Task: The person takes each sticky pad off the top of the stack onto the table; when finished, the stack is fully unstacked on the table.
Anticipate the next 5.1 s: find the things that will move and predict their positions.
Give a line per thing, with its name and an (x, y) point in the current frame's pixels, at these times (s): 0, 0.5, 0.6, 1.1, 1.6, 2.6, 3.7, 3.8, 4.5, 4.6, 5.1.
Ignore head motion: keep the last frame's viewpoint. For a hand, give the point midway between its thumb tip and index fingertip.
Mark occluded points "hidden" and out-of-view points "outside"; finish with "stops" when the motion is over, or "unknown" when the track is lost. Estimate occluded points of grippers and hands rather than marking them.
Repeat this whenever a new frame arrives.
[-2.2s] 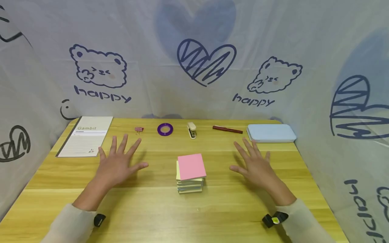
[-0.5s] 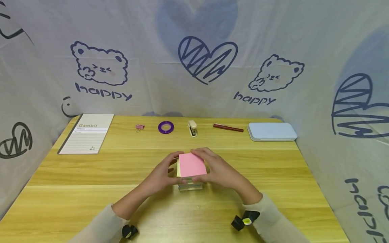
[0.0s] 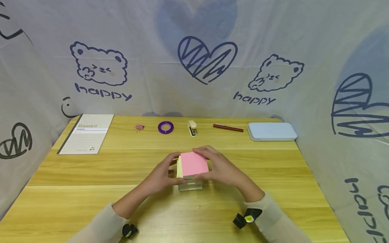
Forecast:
pink sticky pad: (194, 163) (207, 146) (208, 144) (213, 145) stops
yellow sticky pad: (180, 167) (180, 167) (180, 167) (180, 167) (180, 167) (180, 167) (189, 166) (192, 165) (221, 150) (225, 148) (233, 145)
right hand: (192, 161) (204, 145) (206, 143) (209, 144) (209, 145) (203, 153) (188, 164) (190, 163) (217, 148) (221, 146) (228, 144)

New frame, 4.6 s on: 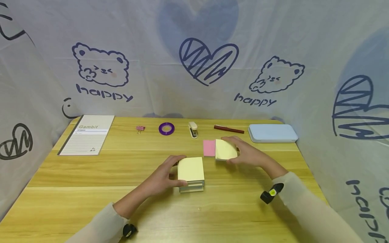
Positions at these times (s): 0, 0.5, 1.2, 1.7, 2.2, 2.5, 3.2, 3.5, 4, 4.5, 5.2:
yellow sticky pad: (227, 149) (234, 147) stops
yellow sticky pad: (191, 169) (191, 169) (191, 169) (191, 169) (191, 169) (191, 169) (192, 169) (197, 168) (231, 157) (257, 151) (257, 152)
right hand: (222, 148) (229, 146) (229, 147) (228, 144) (216, 147) (203, 157) (191, 166) (196, 166) (227, 155) (251, 149) (252, 151)

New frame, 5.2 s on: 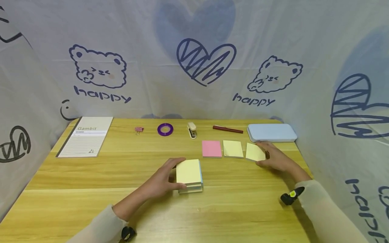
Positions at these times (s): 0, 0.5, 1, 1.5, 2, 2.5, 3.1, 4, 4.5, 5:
yellow sticky pad: (189, 171) (189, 171) (189, 171) (189, 171) (189, 172) (197, 171) (216, 171) (214, 175) stops
right hand: (251, 151) (247, 151) (220, 158) (197, 166) (189, 169) (196, 167) (214, 167) (213, 171) (208, 169) (195, 171)

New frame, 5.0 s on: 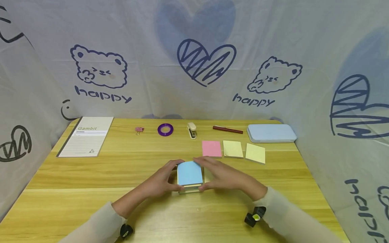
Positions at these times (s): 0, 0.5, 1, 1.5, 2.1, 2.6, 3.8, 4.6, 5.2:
blue sticky pad: (190, 173) (190, 172) (197, 172) (228, 170) (240, 174) stops
yellow sticky pad: hidden hidden (188, 175) (188, 175) (188, 175) (188, 175) (188, 175) (201, 173) (248, 174)
right hand: (195, 171) (190, 170) (197, 169) (226, 168) (237, 171) (236, 171) (193, 170) (200, 170) (242, 171)

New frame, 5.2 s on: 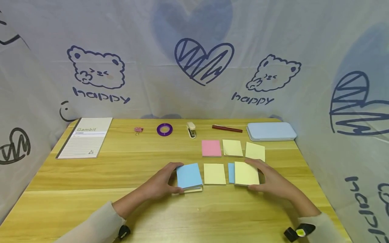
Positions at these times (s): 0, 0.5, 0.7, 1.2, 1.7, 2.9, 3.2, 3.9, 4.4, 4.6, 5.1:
yellow sticky pad: (247, 173) (263, 175) (263, 176) (263, 176) hidden (263, 176) stops
blue sticky pad: (189, 175) (189, 175) (189, 175) (189, 175) (189, 175) (189, 176) (198, 176) (218, 202) stops
right hand: (241, 170) (256, 172) (257, 173) (256, 172) (233, 166) (188, 173) (196, 174) (216, 198) (215, 200) (215, 199) (210, 180)

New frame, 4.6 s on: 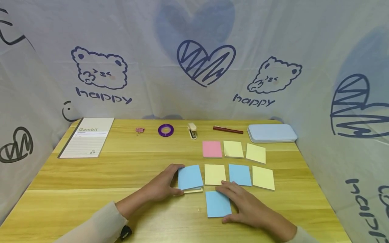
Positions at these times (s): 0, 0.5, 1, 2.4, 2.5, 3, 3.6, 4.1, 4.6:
blue sticky pad: (190, 178) (190, 178) (190, 178) (203, 176) (211, 178) (243, 195) (245, 199) (243, 205) (243, 205)
right hand: (216, 199) (211, 181) (197, 169) (201, 173) (208, 175) (237, 190) (237, 192) (207, 174) (192, 177)

